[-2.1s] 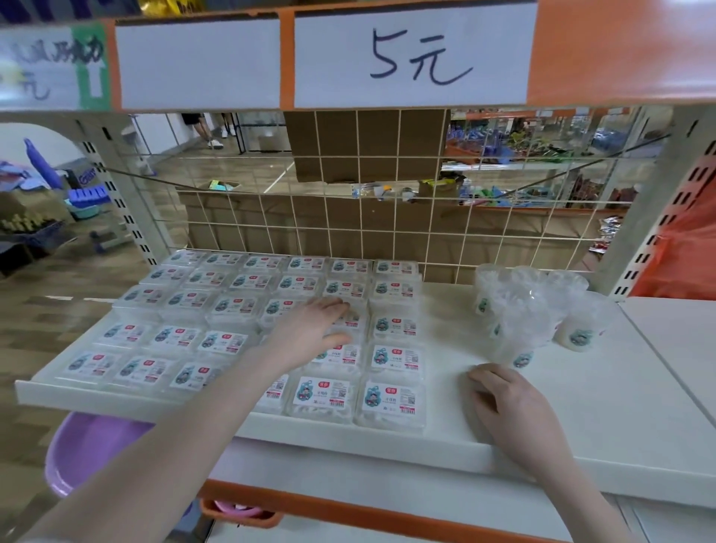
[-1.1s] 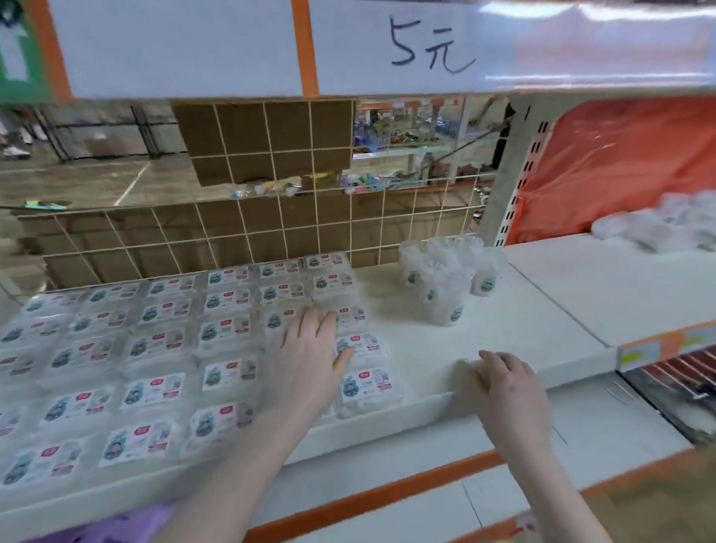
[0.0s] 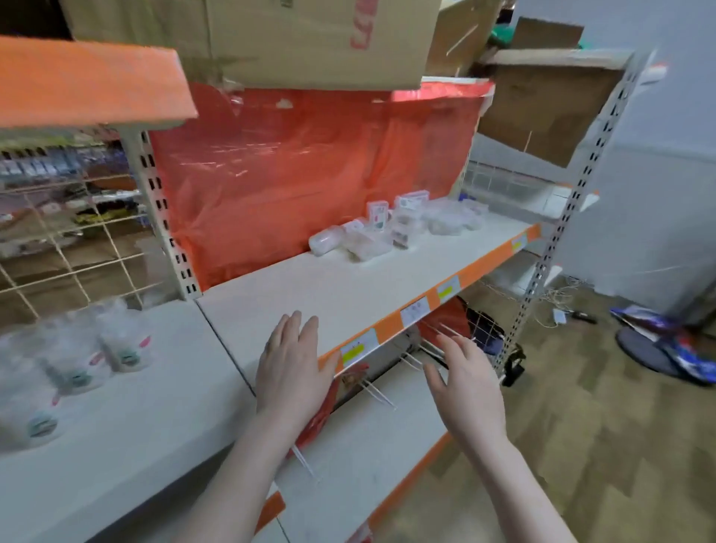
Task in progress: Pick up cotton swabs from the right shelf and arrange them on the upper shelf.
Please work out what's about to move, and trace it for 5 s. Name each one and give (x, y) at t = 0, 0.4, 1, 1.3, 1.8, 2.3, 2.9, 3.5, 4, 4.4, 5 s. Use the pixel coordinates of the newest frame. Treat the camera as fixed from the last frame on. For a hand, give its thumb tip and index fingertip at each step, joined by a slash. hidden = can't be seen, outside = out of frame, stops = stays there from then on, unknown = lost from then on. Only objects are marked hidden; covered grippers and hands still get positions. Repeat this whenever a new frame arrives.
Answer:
clear round cotton swab jar: hidden hidden (361, 241) (361, 241) (361, 241) (363, 243) (365, 246) (377, 251) (380, 255) (380, 250) (377, 259)
clear round cotton swab jar: (402, 236) (402, 236) (402, 236) (402, 236) (398, 234) (400, 236) (404, 242) (425, 237) (429, 237) (429, 238) (427, 233)
left hand: (337, 341)/(312, 306) (375, 275)/(354, 252) (377, 246)/(357, 231) (375, 248)/(354, 233) (368, 249)/(352, 234) (374, 239)/(347, 234) (374, 245)/(348, 236) (378, 241)/(361, 232) (385, 233)/(367, 237) (387, 242)/(375, 228) (383, 253)/(362, 240)
right hand: (430, 365)/(441, 345) (443, 287)/(450, 273) (417, 239)/(417, 227) (402, 233)/(400, 222) (405, 238)/(400, 223) (402, 235)/(399, 225) (395, 234)/(392, 226) (425, 233)/(412, 217) (432, 235)/(413, 220) (431, 233)/(413, 222) (434, 224)/(412, 219)

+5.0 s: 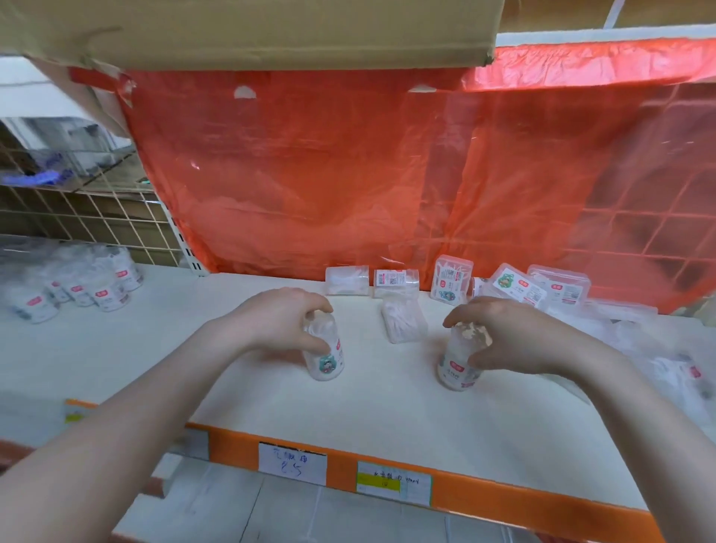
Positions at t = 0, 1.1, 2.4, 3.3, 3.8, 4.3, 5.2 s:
clear round cotton swab jar: (323, 347) outside (36, 304) (2, 304) stops
clear round cotton swab jar: (461, 358) outside (18, 331) (16, 324) (17, 321) (13, 318) (30, 309)
left hand: (328, 345)/(333, 308) outside (28, 302)/(60, 271) outside outside stops
right hand: (472, 353)/(438, 320) (25, 392)/(27, 352) (44, 328)/(49, 300) (44, 321)/(46, 296) (24, 320)/(56, 292) (47, 315)/(38, 299) (51, 308)/(70, 280)

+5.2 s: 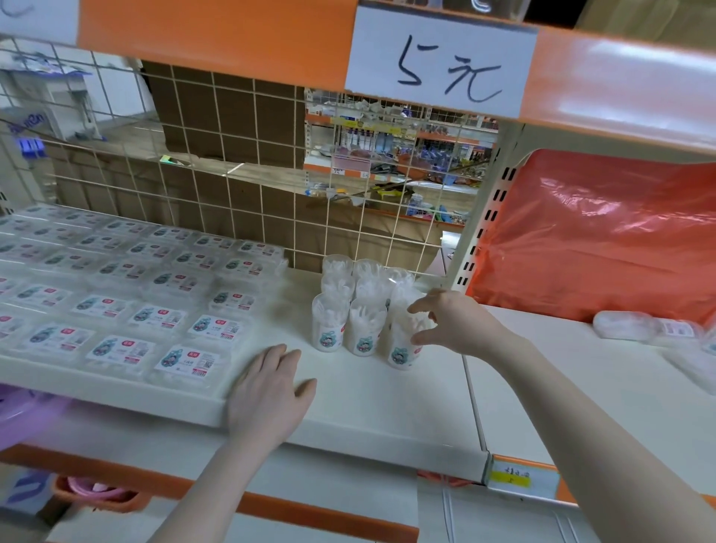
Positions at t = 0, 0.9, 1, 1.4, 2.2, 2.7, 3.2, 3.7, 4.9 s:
clear round cotton swab jar: (406, 339) (397, 335) (397, 336) (389, 325) stops
clear round cotton swab jar: (623, 326) (623, 326) (623, 326) (623, 326) (623, 326) (623, 326) (623, 326) (623, 326) (635, 348)
flat clear cotton swab box: (696, 367) (696, 367) (696, 367) (696, 367) (696, 367) (696, 367) (696, 367) (696, 367) outside
left hand: (312, 371)/(299, 340) (311, 370)/(300, 339) (312, 371)/(300, 338) (314, 371)/(306, 344) (512, 427)/(493, 379) outside/(713, 425) outside (686, 353)/(660, 322) (646, 355)/(632, 337)
right hand: (409, 337)/(404, 305) (400, 333)/(408, 299) (400, 333)/(409, 298) (429, 343)/(441, 323) (652, 490)/(664, 467) outside outside outside outside

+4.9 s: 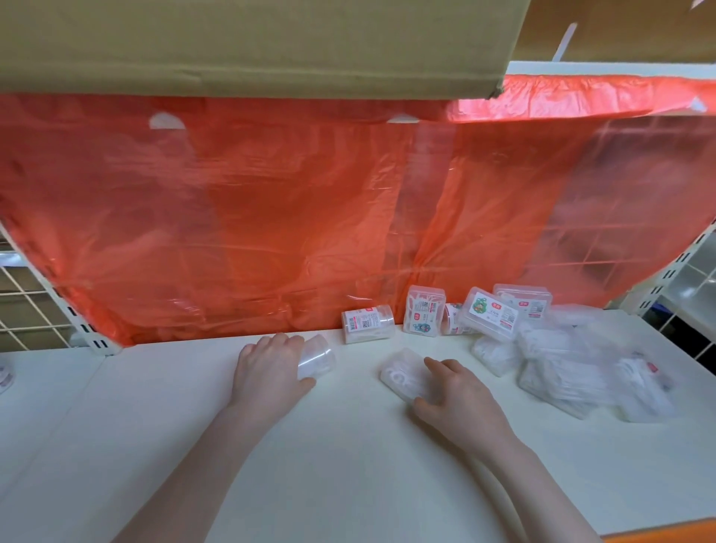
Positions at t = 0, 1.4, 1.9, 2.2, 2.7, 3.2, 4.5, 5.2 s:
clear round cotton swab jar: (311, 357) (260, 423) (0, 528) outside outside outside outside outside
flat clear cotton swab box: (408, 377) (389, 402) (248, 477) outside outside outside outside outside
left hand: (312, 366)/(303, 345) (287, 408)/(256, 361) (17, 526)/outside outside outside outside outside outside
right hand: (414, 393)/(423, 362) (402, 412)/(401, 379) (236, 519)/(260, 445) outside outside outside outside outside

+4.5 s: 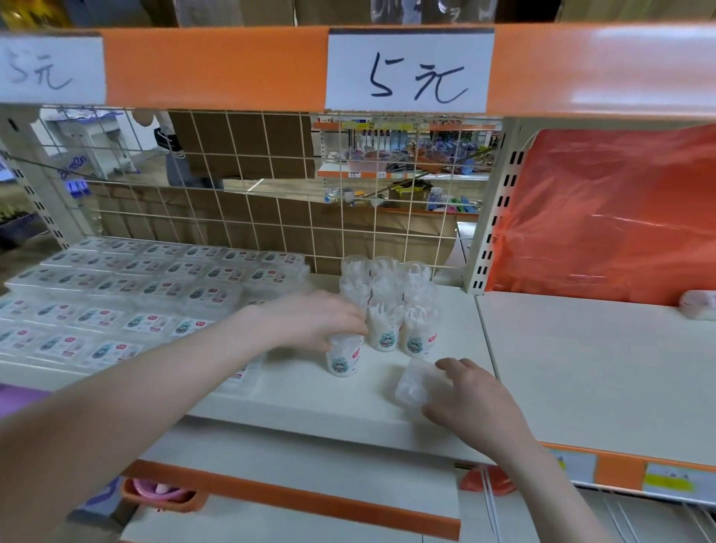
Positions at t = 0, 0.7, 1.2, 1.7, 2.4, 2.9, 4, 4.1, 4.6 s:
flat clear cotton swab box: (422, 385) (417, 384) (344, 398) (253, 362) (213, 340) (208, 313) (235, 347) (231, 346) (239, 346)
left hand: (334, 338)/(372, 322) (321, 357)/(343, 310) (234, 368)/(234, 316) (158, 364)/(150, 320) (123, 347)/(133, 320) (126, 344)/(135, 318) (159, 342)/(168, 315) stops
right hand: (424, 396)/(434, 364) (419, 397)/(432, 363) (338, 411)/(363, 366) (252, 372)/(272, 332) (201, 353)/(234, 330) (193, 322)/(209, 282) (229, 382)/(260, 320) (243, 383)/(239, 314) (257, 370)/(226, 324)

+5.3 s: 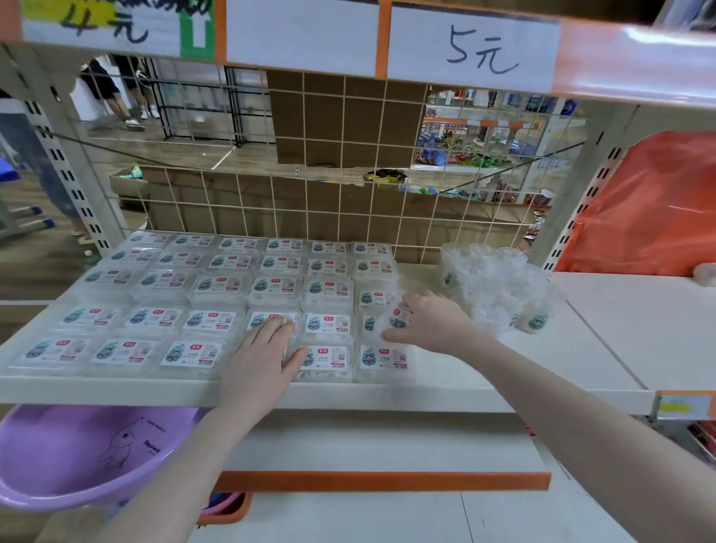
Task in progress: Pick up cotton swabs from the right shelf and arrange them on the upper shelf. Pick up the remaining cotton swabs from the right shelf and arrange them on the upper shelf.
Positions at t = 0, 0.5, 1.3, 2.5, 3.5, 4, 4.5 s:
flat clear cotton swab box: (396, 319) (387, 325) (379, 296) (374, 295) hidden hidden hidden
left hand: (303, 343)/(291, 315) (302, 345)/(290, 316) (303, 344)/(291, 315) (344, 347)/(332, 320) outside outside outside
right hand: (378, 332)/(404, 308) (402, 354)/(380, 302) (382, 308)/(385, 281) (471, 380)/(483, 356) outside outside outside

